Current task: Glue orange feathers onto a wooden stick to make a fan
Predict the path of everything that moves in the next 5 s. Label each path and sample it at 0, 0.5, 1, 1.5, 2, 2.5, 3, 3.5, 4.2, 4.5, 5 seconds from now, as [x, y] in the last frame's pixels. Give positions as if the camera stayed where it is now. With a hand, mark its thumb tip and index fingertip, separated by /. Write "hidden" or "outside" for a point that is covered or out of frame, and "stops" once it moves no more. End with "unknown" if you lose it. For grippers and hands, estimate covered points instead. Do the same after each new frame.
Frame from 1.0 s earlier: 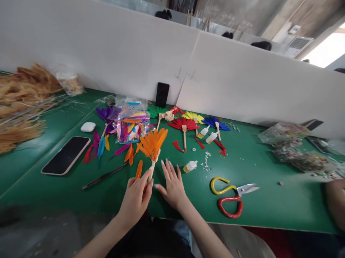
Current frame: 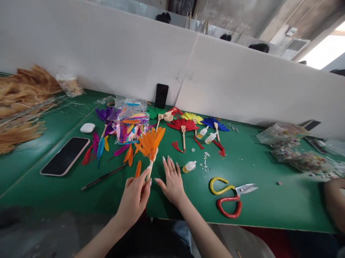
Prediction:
left hand: [149, 183]/[151, 169] [149, 183]/[151, 168] [149, 184]/[151, 168] [148, 183]/[149, 168] [147, 182]/[148, 168] [146, 181]/[149, 167] [149, 182]/[151, 167] [149, 183]/[150, 169] [146, 184]/[145, 166] [147, 185]/[146, 167] [150, 187]/[150, 170]
right hand: [155, 180]/[164, 160] [150, 192]/[155, 166] [148, 191]/[153, 166] [150, 193]/[154, 168] [151, 201]/[156, 172] [152, 202]/[156, 174] unknown

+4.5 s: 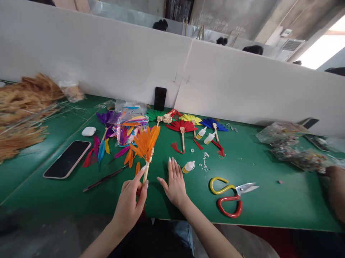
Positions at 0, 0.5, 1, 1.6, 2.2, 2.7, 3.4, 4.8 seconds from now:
orange feather fan with wooden handle: [148, 152] [152, 155] [157, 160] [161, 161] stops
left hand: [147, 185]/[145, 167] [150, 186]/[150, 170] [154, 188]/[156, 174] [160, 185]/[162, 171] [140, 178]/[141, 164] [141, 175]/[136, 160] [134, 183]/[135, 169] [190, 174]/[189, 156]
right hand: [157, 178]/[169, 159] [158, 187]/[168, 166] [192, 180]/[185, 169] [187, 184]/[186, 189] [181, 182]/[180, 188] [174, 180]/[174, 184] [177, 183]/[177, 188] [193, 180]/[189, 183]

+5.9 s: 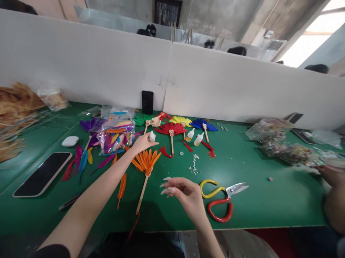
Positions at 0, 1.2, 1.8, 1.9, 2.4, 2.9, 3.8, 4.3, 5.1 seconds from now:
single orange feather: [122, 186] [121, 183] [122, 182] [122, 182] [122, 182] [121, 182] [119, 182] [134, 155] [153, 155]
left hand: [158, 143]/[153, 135] [126, 190]/[120, 198] [127, 190]/[119, 198] [127, 189]/[120, 198] [127, 189]/[121, 198] [128, 189]/[121, 198] [122, 189]/[119, 193] [142, 157]/[136, 164] [159, 157]/[159, 158]
right hand: [168, 188]/[167, 183] [170, 167]/[158, 176] [159, 175]/[163, 177] [163, 170]/[162, 178] [159, 178]/[160, 177] [158, 176]/[157, 182] [156, 165]/[153, 163] [159, 160]/[160, 164] [166, 156]/[164, 166]

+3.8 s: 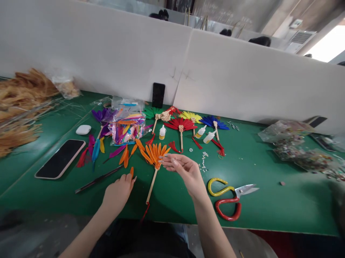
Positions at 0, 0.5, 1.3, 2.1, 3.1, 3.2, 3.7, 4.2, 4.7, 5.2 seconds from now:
single orange feather: [132, 173] [153, 148] [168, 150] [167, 150] [166, 161] [167, 158] [173, 162] [172, 159] stops
left hand: [132, 179]/[128, 183] [155, 151]/[148, 157] [170, 152]/[169, 153] [169, 149]/[169, 150] [163, 154]/[168, 146] [164, 154]/[167, 145] [169, 162]/[172, 147] [156, 169]/[162, 157] [170, 149]/[168, 147] [169, 150]/[170, 150]
right hand: [172, 160]/[167, 158] [171, 155]/[170, 159] [177, 152]/[173, 161] [174, 152]/[173, 158] [176, 149]/[173, 165] [176, 150]/[172, 165] [174, 152]/[177, 166] [173, 153]/[180, 163] stops

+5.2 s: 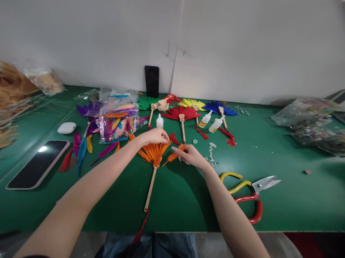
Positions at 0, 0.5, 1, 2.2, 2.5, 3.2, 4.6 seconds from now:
single orange feather: [174, 156] [169, 154] [167, 154] stops
left hand: [169, 143]/[169, 144] [168, 143]/[170, 143] [145, 149]/[151, 146] unknown
right hand: [173, 149]/[182, 161] [169, 148]/[175, 157] [166, 149]/[173, 158] [164, 148]/[171, 156] stops

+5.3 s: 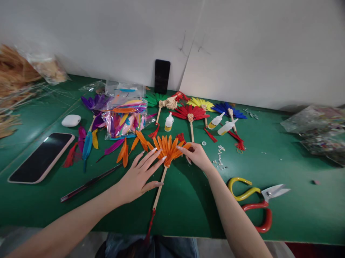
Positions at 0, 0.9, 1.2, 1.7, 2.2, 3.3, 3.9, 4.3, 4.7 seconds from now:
right hand: [178, 147]/[182, 154] [176, 148]/[184, 154] [187, 138]/[186, 149] [192, 136]/[191, 144] [190, 137]/[190, 145] [185, 141]/[188, 151] [192, 137]/[191, 148] [208, 134]/[204, 144] [213, 140]/[208, 152]

